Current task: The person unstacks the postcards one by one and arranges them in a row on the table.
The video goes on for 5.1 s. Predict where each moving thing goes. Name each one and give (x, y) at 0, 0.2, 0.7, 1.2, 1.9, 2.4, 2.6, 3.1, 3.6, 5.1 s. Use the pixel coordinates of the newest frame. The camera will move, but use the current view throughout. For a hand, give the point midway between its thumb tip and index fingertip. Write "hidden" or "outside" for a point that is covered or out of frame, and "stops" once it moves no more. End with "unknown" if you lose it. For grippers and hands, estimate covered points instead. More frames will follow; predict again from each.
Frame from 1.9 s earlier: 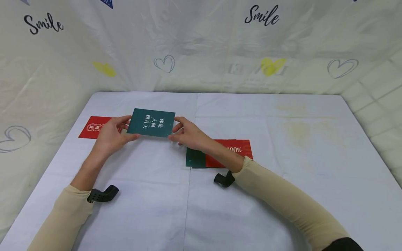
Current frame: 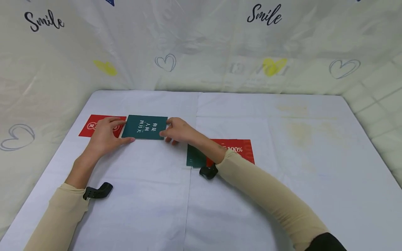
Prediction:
left hand: (134, 130) (133, 131) (133, 131) (133, 131) (138, 125) (151, 122) (158, 122) (168, 123) (178, 127) (206, 138)

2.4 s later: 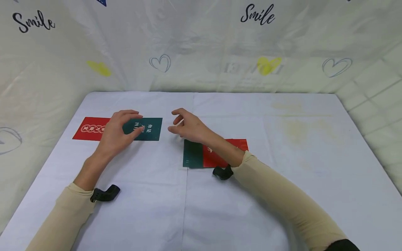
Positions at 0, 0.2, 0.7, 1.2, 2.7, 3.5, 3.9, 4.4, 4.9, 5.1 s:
left hand: (146, 124) (153, 124) (164, 124) (174, 128) (203, 139) (210, 143) (214, 150) stops
right hand: (175, 121) (179, 120) (189, 119) (201, 123) (231, 130) (240, 144) (239, 151) (238, 154) (238, 151) (238, 150)

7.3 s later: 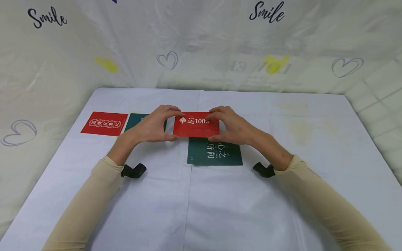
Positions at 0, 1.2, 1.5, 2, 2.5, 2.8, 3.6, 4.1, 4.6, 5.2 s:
red postcard with 幸运100% text: (197, 125) (189, 125) stops
green postcard with 心之所向 text: (217, 151) (217, 151) (217, 151) (220, 154) (220, 153) (220, 154) (218, 161) (218, 159) (224, 148) (228, 140)
left hand: (186, 127) (179, 127) (179, 127) (179, 127) (196, 136) (210, 153) (215, 164) (214, 161) (217, 151) (216, 143)
right hand: (212, 131) (204, 130) (204, 130) (210, 130) (218, 147) (220, 156) (223, 161) (230, 161) (238, 153) (242, 145)

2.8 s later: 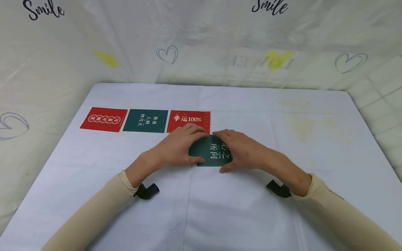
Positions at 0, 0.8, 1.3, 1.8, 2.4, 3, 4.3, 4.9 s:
green postcard with 心之所向 text: (220, 151) (219, 157) (219, 155) (225, 145) (229, 136) (231, 130) (236, 122) (235, 124)
left hand: (210, 149) (216, 161) (215, 157) (218, 148) (217, 139) (219, 131) (223, 125) (222, 126)
right hand: (221, 153) (224, 157) (231, 157) (239, 150) (244, 141) (249, 135) (253, 127) (252, 128)

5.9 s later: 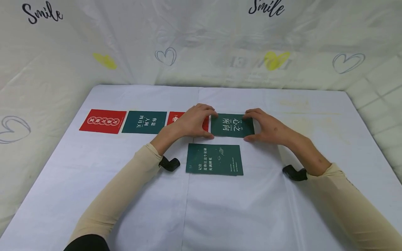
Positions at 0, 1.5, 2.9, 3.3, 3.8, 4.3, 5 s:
green postcard with small text and flower drawing: (216, 160) (216, 160) (215, 159) (215, 159) (215, 159) (216, 157) (223, 147)
left hand: (221, 127) (213, 141) (206, 160) (206, 163) (206, 162) (206, 160) (210, 149)
right hand: (249, 129) (241, 136) (230, 161) (230, 164) (230, 163) (231, 160) (237, 150)

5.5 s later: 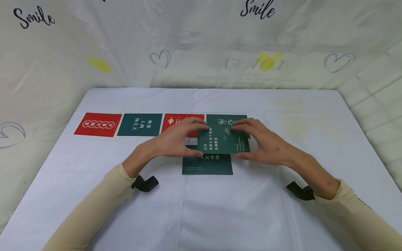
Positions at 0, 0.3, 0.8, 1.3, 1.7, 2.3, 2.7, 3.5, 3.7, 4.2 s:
green postcard with small text and flower drawing: (223, 139) (227, 135) (232, 129) (241, 125) (246, 123) (253, 120) (259, 120) (267, 121) (269, 122) (272, 123)
left hand: (211, 143) (215, 138) (221, 134) (227, 129) (233, 126) (241, 122) (247, 122) (255, 124) (257, 124) (260, 126)
right hand: (239, 143) (244, 140) (251, 135) (259, 131) (264, 128) (271, 126) (276, 125) (282, 127) (285, 127) (288, 128)

